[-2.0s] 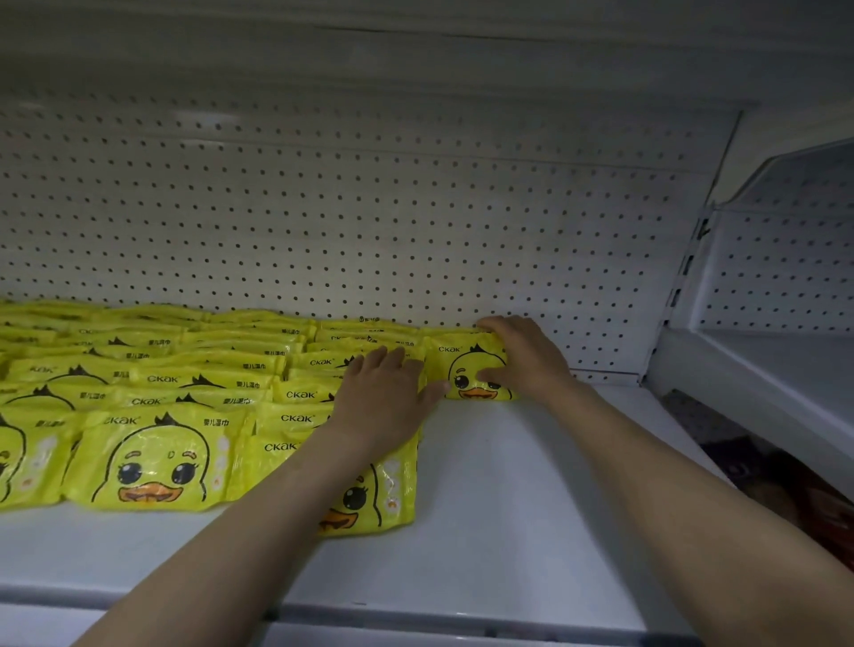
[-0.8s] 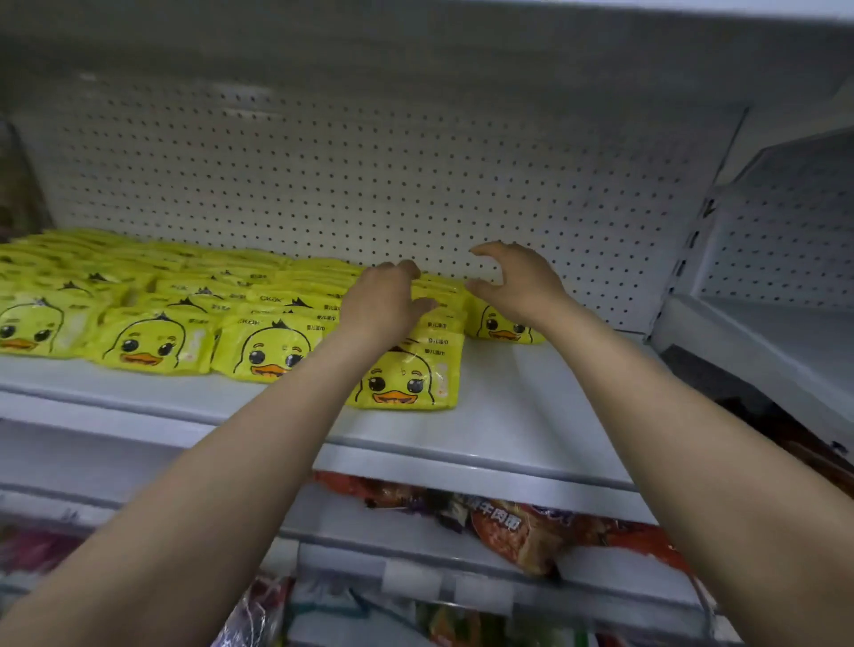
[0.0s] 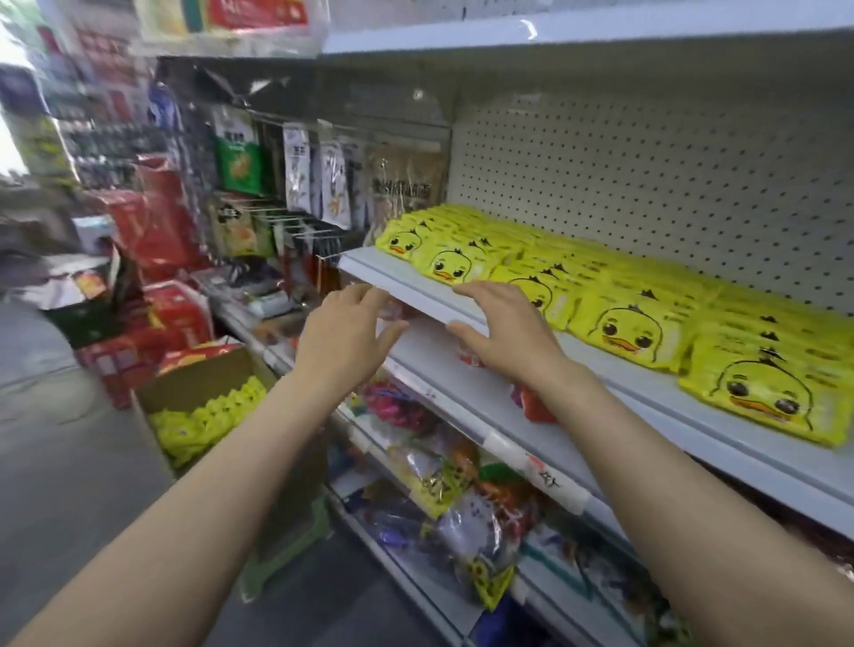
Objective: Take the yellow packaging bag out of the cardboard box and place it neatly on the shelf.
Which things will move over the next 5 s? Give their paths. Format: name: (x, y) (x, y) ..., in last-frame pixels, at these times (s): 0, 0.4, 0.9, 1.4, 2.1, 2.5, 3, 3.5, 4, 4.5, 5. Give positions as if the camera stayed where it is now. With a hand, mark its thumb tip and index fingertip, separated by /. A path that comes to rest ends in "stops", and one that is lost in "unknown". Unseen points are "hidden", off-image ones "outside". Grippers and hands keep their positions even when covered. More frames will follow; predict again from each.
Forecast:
yellow duck wipes pack: hidden (259, 435) (259, 435) (259, 435) (248, 431) (245, 447) (229, 469) (219, 458) (229, 405) (289, 377) (423, 381)
yellow duck wipes pack: hidden hidden hidden hidden (262, 435) (268, 458) (269, 459) (268, 439) (275, 388) (361, 365) (550, 379)
left hand: (404, 324)/(384, 300) (233, 305)/(225, 285) (213, 311)/(209, 302) (235, 388)/(237, 383) (243, 429)/(257, 418) (245, 445)/(269, 428) (230, 465)/(252, 446) (219, 457)/(224, 457) (221, 415)/(232, 411) (301, 384)/(313, 392) (445, 390)/(453, 393)
right hand: (450, 321)/(455, 288) (263, 295)/(275, 267) (237, 307)/(247, 293) (253, 394)/(268, 391) (261, 431)/(267, 439) (280, 455)/(277, 465) (271, 455)/(273, 465) (267, 432)/(273, 448) (263, 387)/(277, 396) (342, 373)/(365, 377) (523, 386)/(561, 390)

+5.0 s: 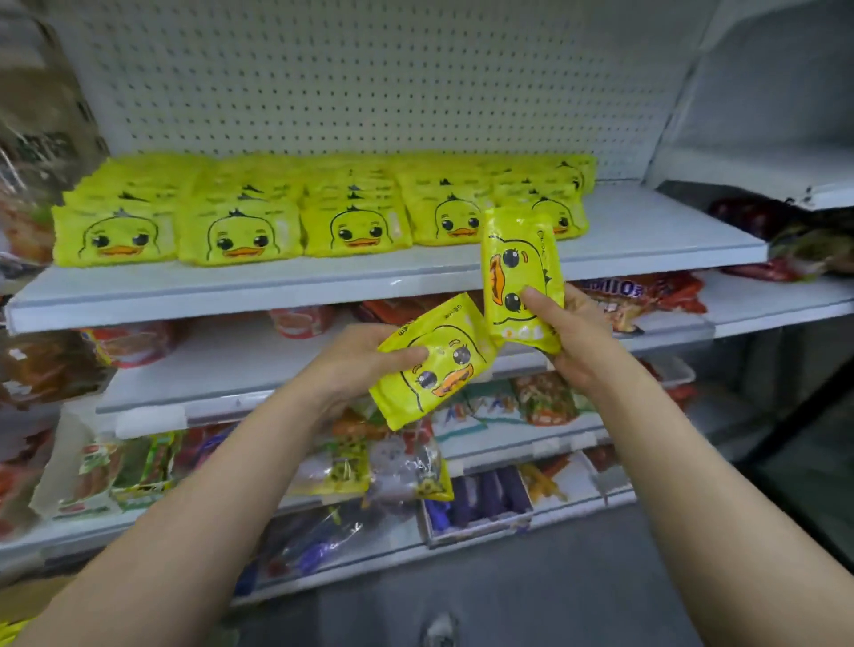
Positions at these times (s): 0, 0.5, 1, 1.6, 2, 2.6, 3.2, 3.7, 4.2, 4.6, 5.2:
yellow duck wipes pack: (434, 360) (585, 224) (629, 189) (619, 172) (614, 165) (611, 146) (611, 146) (611, 146) hidden hidden hidden
yellow duck wipes pack: (522, 279) (643, 153) (669, 111) (683, 107) (679, 114) (618, 164) (586, 183) (583, 185) (656, 173) (656, 173) hidden
left hand: (429, 356)/(426, 355) (573, 232)/(561, 219) (619, 195)/(596, 180) (581, 182)/(570, 163) (566, 182)/(561, 162) (563, 173)/(532, 169) (582, 174)/(542, 171) (575, 176)/(539, 175) (583, 175)/(559, 155) (559, 248)/(518, 229) (169, 482)/(81, 455)
right hand: (523, 296)/(518, 285) (645, 166)/(637, 166) (669, 126)/(662, 121) (681, 119)/(665, 116) (680, 125)/(663, 122) (613, 175)/(615, 162) (582, 193)/(577, 166) (585, 188)/(583, 153) (596, 174)/(583, 146) (585, 227)/(554, 203) (225, 412)/(164, 359)

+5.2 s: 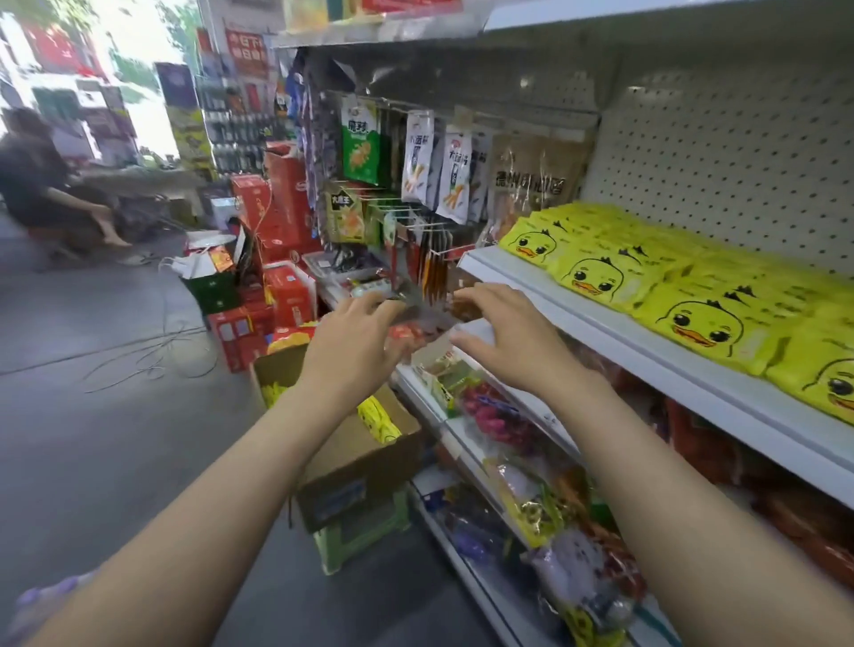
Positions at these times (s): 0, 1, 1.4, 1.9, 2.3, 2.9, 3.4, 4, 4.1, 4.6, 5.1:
yellow duck wipes pack: hidden (373, 423) (373, 423) (367, 426) (365, 429) (346, 412) (361, 385) (501, 425) (541, 446) outside outside
yellow duck wipes pack: hidden (404, 477) (404, 477) (394, 486) (378, 496) (383, 468) (420, 429) (624, 492) (684, 525) outside outside
left hand: (409, 338)/(402, 303) (349, 365)/(350, 357) (353, 405)/(360, 397) (358, 416)/(369, 407) (359, 415)/(366, 410) (344, 396)/(337, 395) (360, 359)/(353, 366) (478, 431)/(498, 414) (512, 449)/(540, 435) (849, 535)/outside outside
right hand: (450, 332)/(457, 292) (367, 377)/(379, 375) (369, 419)/(387, 419) (378, 445)/(388, 446) (385, 438)/(380, 443) (365, 400)/(373, 418) (390, 372)/(395, 381) (556, 436)/(576, 447) (603, 466)/(634, 477) outside unknown

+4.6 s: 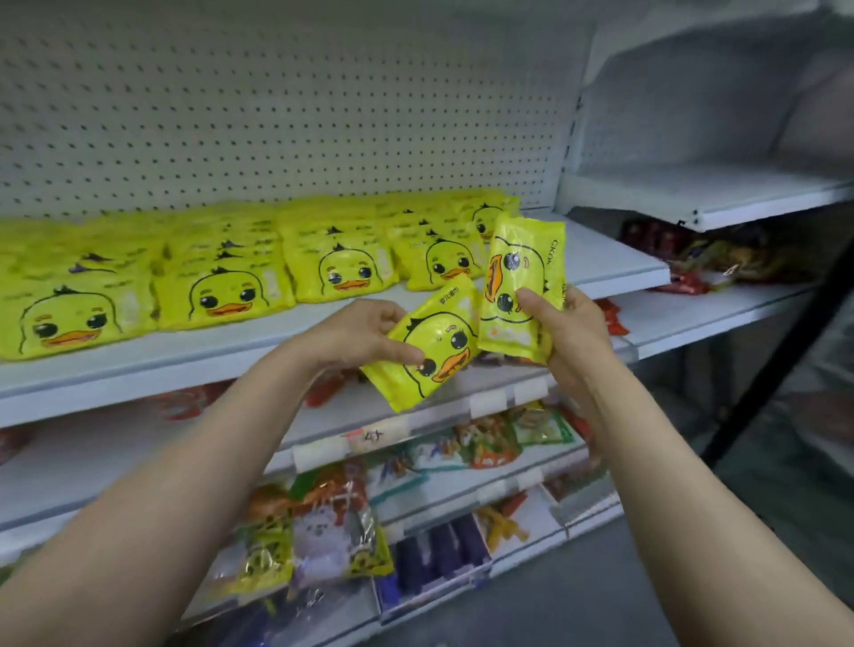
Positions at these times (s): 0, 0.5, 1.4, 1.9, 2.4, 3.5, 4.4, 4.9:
yellow duck wipes pack: (427, 345) (510, 249) (495, 228) (496, 227) (491, 208) hidden hidden hidden
yellow duck wipes pack: (522, 287) (586, 191) (569, 173) (548, 185) (505, 237) (506, 233) hidden hidden
left hand: (420, 361)/(414, 337) (507, 254)/(500, 237) (489, 230)/(485, 206) (488, 223)/(476, 199) (487, 236)/(454, 231) (480, 228)/(447, 210) (57, 458)/outside outside
right hand: (512, 299)/(522, 287) (584, 195)/(589, 186) (575, 177)/(576, 164) (556, 191)/(554, 177) (515, 238)/(500, 214) (501, 227)/(484, 201) (167, 360)/(113, 294) outside

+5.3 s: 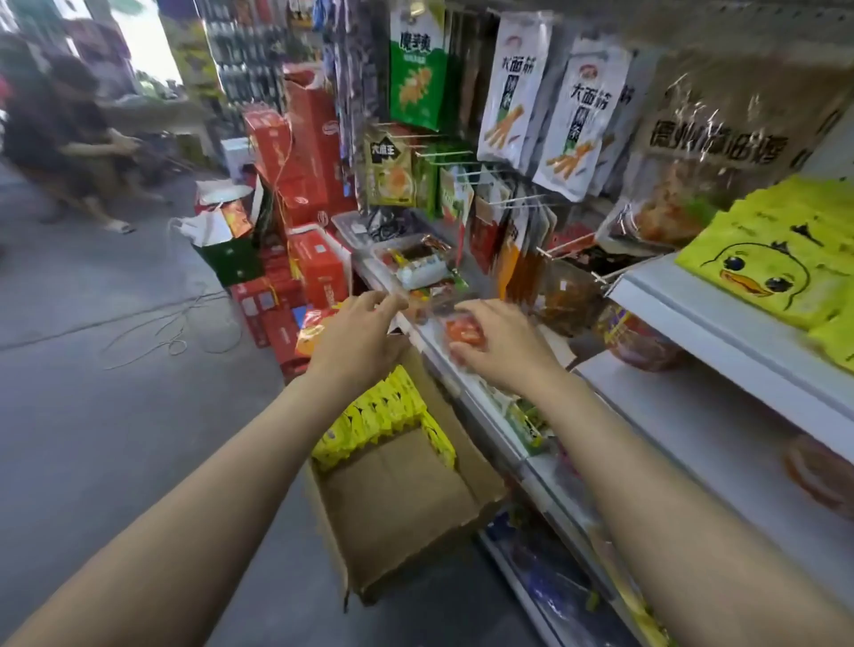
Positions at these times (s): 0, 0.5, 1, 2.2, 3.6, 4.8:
yellow duck wipes pack: hidden hidden (370, 405) (376, 402) outside hidden
yellow duck wipes pack: (439, 439) (439, 439) (439, 439) (416, 442) outside hidden
left hand: (401, 340)/(403, 302) (396, 392)/(399, 371) (372, 417)/(376, 404) (373, 399)/(372, 397) outside/(723, 632) unknown
right hand: (452, 340)/(459, 304) (424, 409)/(437, 397) (414, 444)/(439, 427) (415, 427)/(422, 439) outside unknown

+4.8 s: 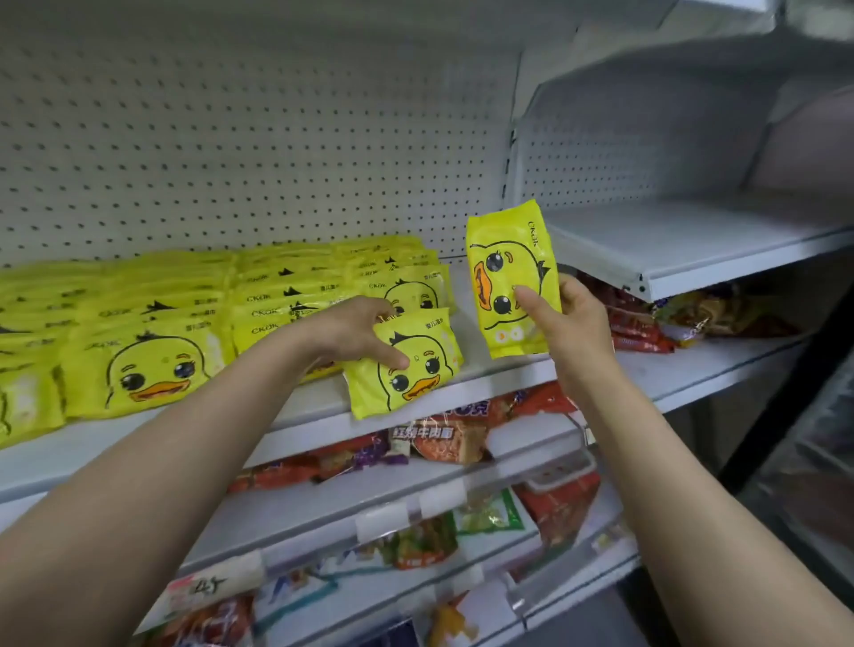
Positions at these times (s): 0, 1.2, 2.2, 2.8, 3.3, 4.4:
yellow duck wipes pack: (403, 363) (426, 308) (411, 280) hidden hidden hidden
yellow duck wipes pack: (514, 279) (493, 246) (463, 308) (466, 316) (439, 340) hidden
left hand: (410, 362)/(397, 311) (411, 302)/(392, 256) (420, 354)/(401, 288) (395, 337)/(370, 278) outside unknown
right hand: (516, 290)/(524, 281) (483, 259)/(483, 245) (431, 325)/(419, 281) (404, 309)/(395, 265) outside unknown

